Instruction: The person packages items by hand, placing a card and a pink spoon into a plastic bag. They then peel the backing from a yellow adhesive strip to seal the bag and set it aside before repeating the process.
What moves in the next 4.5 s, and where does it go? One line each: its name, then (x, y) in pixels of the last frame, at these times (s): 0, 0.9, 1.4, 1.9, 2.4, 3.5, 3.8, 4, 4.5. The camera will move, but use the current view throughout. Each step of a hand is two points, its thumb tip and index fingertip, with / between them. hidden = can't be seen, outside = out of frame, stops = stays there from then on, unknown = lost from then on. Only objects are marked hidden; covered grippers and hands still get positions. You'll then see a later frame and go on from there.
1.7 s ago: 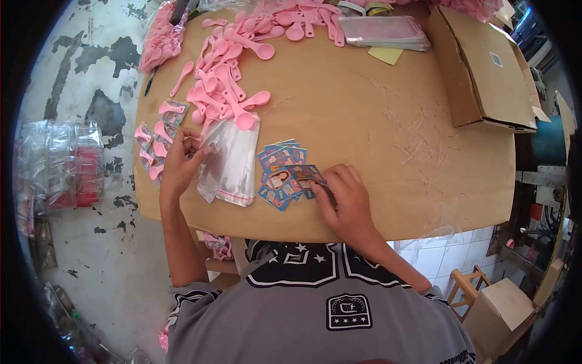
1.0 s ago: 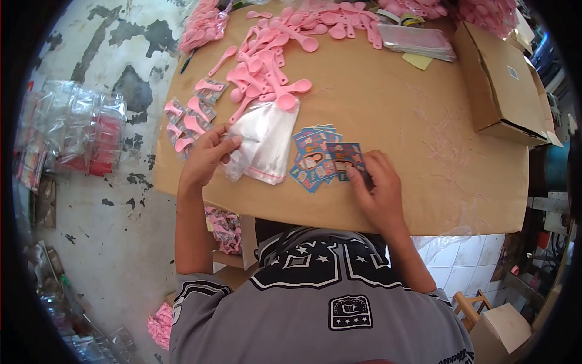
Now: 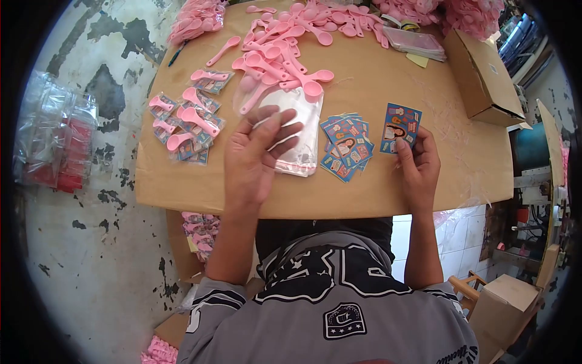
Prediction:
blue illustrated card: (400, 128) (343, 157) (321, 146) (314, 156) (292, 152) (271, 164) (272, 176) (249, 179) (211, 155)
clear plastic bag: (266, 114) (317, 135) (326, 153) (322, 163) (303, 161) (283, 172) (285, 185) (261, 185) (225, 159)
pink plastic spoon: (303, 79) (303, 79) (303, 79) (303, 79) (303, 79) (303, 79) (323, 80) (323, 81) (332, 144)
left hand: (269, 118)/(275, 110) (325, 145)/(326, 131) (338, 156)/(343, 141) (307, 135)/(296, 98) (292, 129)/(301, 115) (259, 143)/(271, 130) (265, 157)/(282, 140) (236, 162)/(254, 143) (183, 146)/(192, 129)
right hand: (402, 139)/(398, 131) (367, 160)/(367, 148) (349, 155)/(349, 152) (339, 165)/(345, 162) (334, 186)/(319, 171) (312, 69)/(310, 61) (329, 70)/(317, 67) (338, 76)/(332, 71) (359, 160)/(353, 153)

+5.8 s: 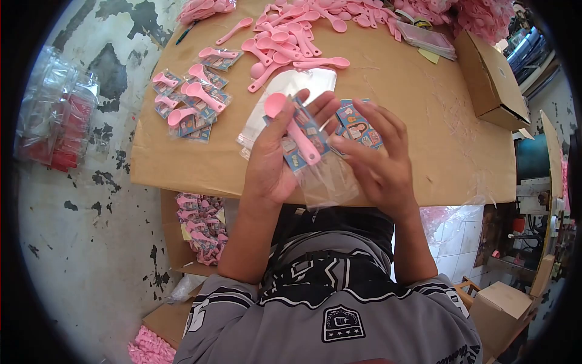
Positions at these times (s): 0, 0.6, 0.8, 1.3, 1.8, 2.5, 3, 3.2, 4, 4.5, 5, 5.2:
blue illustrated card: (298, 136) (333, 145) (327, 160) (334, 170) (345, 175) (343, 167) (345, 183) (342, 182) (211, 67) stops
clear plastic bag: (309, 155) (336, 132) (332, 146) (339, 153) (348, 162) (343, 164) (343, 182) (340, 181) (211, 67) stops
pink plastic spoon: (293, 129) (337, 115) (331, 130) hidden hidden (344, 141) (345, 160) (343, 157) (206, 67) stops
blue illustrated card: (360, 129) (360, 129) (360, 129) (360, 129) (360, 129) (360, 129) (360, 129) (360, 129) (360, 129) (367, 132) (386, 114) (399, 108)
clear plastic bag: hidden hidden hidden hidden hidden hidden hidden (274, 122) (274, 122) (287, 116) (277, 121) (265, 105)
left hand: (285, 100)/(307, 90) (326, 136)/(335, 113) (329, 133)/(334, 117) (346, 149)/(335, 103) (362, 163)/(353, 116) (330, 152)/(335, 132) (322, 182)/(328, 176) (326, 180)/(324, 170) (208, 93)/(203, 56) (292, 126)/(267, 121) (276, 110)/(274, 107) (268, 100)/(268, 90)
right hand: (347, 161)/(339, 147) (337, 139)/(355, 83) (335, 153)/(352, 97) (361, 114)/(363, 98) (423, 102)/(428, 97) (364, 149)/(358, 142) (383, 176)/(373, 182) (376, 182)/(370, 178) (395, 165)/(397, 153) (369, 139)/(391, 130) (387, 122)/(394, 127) (399, 118)/(398, 119)

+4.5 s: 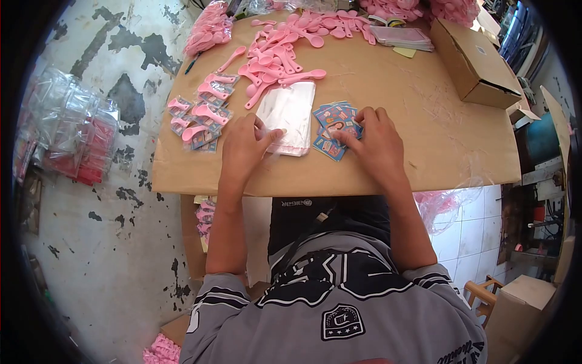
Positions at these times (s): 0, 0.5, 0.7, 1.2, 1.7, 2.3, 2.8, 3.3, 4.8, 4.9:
blue illustrated card: (339, 127) (355, 108) (361, 99) (316, 109) (316, 100) (312, 106) (298, 112) (282, 119) (253, 130) (251, 130)
clear plastic bag: (271, 123) (261, 127) (248, 115) (266, 102) (281, 98) (301, 101) (303, 119) (301, 131) (258, 134) (257, 135)
pink plastic spoon: (304, 76) (304, 76) (304, 76) (304, 76) (304, 76) (304, 76) (304, 76) (304, 76) (288, 79) (289, 76)
left hand: (277, 132)/(258, 130) (261, 119)/(261, 117) (252, 111)/(253, 104) (268, 98)/(269, 90) (278, 94)/(279, 87) (300, 97)/(300, 90) (291, 102)/(280, 77) (285, 105)/(295, 87) (244, 112)/(253, 108) (244, 113)/(251, 109)
right hand: (342, 133)/(363, 123) (357, 116)/(367, 120) (364, 110)/(366, 112) (324, 123)/(323, 120) (329, 109)/(327, 109) (338, 116)/(341, 111) (319, 121)/(321, 122) (304, 132)/(316, 129) (289, 83)/(274, 79) (285, 82)/(272, 76)

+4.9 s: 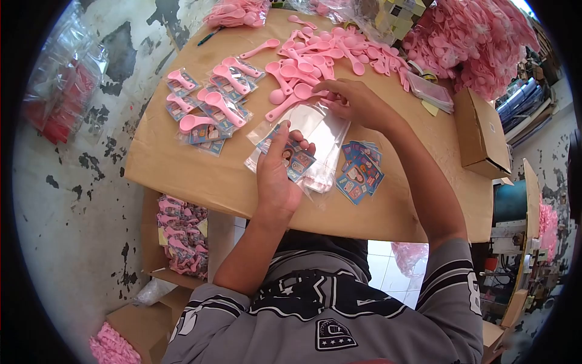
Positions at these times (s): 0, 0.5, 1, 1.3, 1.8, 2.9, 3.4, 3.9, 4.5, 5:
blue illustrated card: (288, 153) (279, 149) (268, 145) (271, 141) (272, 141) (322, 159) (325, 155) (358, 167) (351, 186) (354, 192)
clear plastic bag: (294, 161) (284, 154) (275, 150) (279, 147) (282, 148) (330, 174) (333, 178) (363, 157) (362, 171) (366, 174)
pink plastic spoon: (327, 96) (378, 112) (390, 143) (392, 145) (358, 188) (324, 150) (324, 145) (372, 143) hidden hidden
left hand: (282, 127)/(289, 124) (274, 124)/(281, 117) (268, 118)/(278, 116) (270, 115)/(276, 105) (263, 119)/(273, 104) (326, 127)/(341, 119) (335, 122)/(350, 116) (366, 155)/(369, 134) (369, 175)/(367, 130) (375, 179)/(370, 139)
right hand: (328, 104)/(315, 92) (398, 112)/(394, 108) (405, 155)/(406, 146) (400, 159)/(404, 152) (373, 203)/(371, 194) (354, 196)/(355, 182) (359, 176)/(348, 157) (377, 165)/(389, 131) (391, 147)/(399, 130) (442, 138)/(445, 135)

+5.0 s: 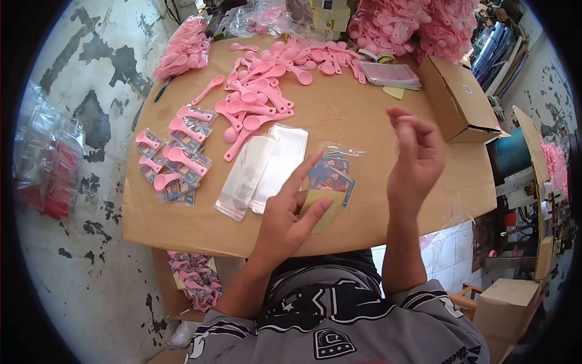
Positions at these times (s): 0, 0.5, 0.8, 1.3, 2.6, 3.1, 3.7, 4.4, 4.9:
blue illustrated card: (321, 210) (310, 196) (322, 203) (325, 210) (191, 139) stops
clear plastic bag: (329, 189) (313, 180) (322, 200) (325, 209) (191, 138) stops
pink plastic spoon: hidden (309, 174) (313, 176) (320, 181) (188, 136) stops
blue illustrated card: hidden hidden hidden hidden (331, 186) (336, 178) (354, 172) (312, 184) (270, 202)
clear plastic bag: (246, 176) (246, 176) (246, 176) (246, 176) (246, 173) (260, 179) (267, 175) (266, 190) (233, 191)
left hand: (328, 198)/(315, 157) (307, 186)/(308, 164) (299, 186)/(307, 175) (304, 199)/(300, 185) (246, 177)/(229, 175) (247, 180)/(236, 167) (249, 180)/(245, 178) (261, 176)/(248, 199) (211, 167)/(222, 179)
right hand: (395, 131)/(397, 127) (329, 180)/(324, 169) (343, 179)/(335, 181) (337, 194)/(335, 191) (327, 200)/(344, 171) (334, 191)/(352, 165) (345, 184)/(353, 167) (316, 195)/(313, 181) (283, 207)/(284, 197)

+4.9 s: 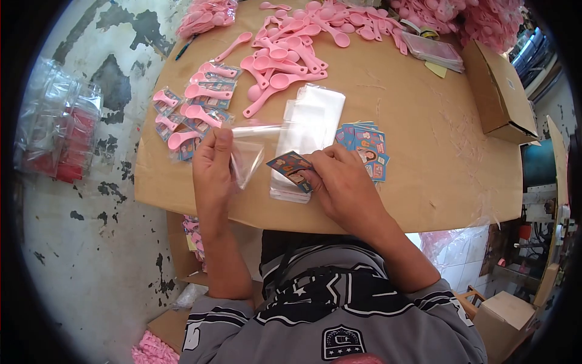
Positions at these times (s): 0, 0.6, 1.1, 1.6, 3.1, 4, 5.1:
blue illustrated card: (293, 169) (279, 180) (293, 169) (360, 135) (370, 154) (369, 153) (347, 144)
clear plastic bag: (250, 153) (274, 160) (218, 143) (310, 173) (342, 140) (342, 137) (356, 151)
left hand: (227, 125)/(240, 140) (273, 144)/(264, 155) (206, 135)/(208, 122) (323, 153)/(320, 128) (331, 125)/(338, 104) (342, 127)/(348, 106) (354, 145)/(364, 125)
right hand: (307, 176)/(310, 165) (300, 183)/(291, 164) (310, 176)/(312, 167) (368, 139)/(351, 131) (386, 166)/(377, 165) (379, 164)/(372, 163) (370, 161)/(370, 161)

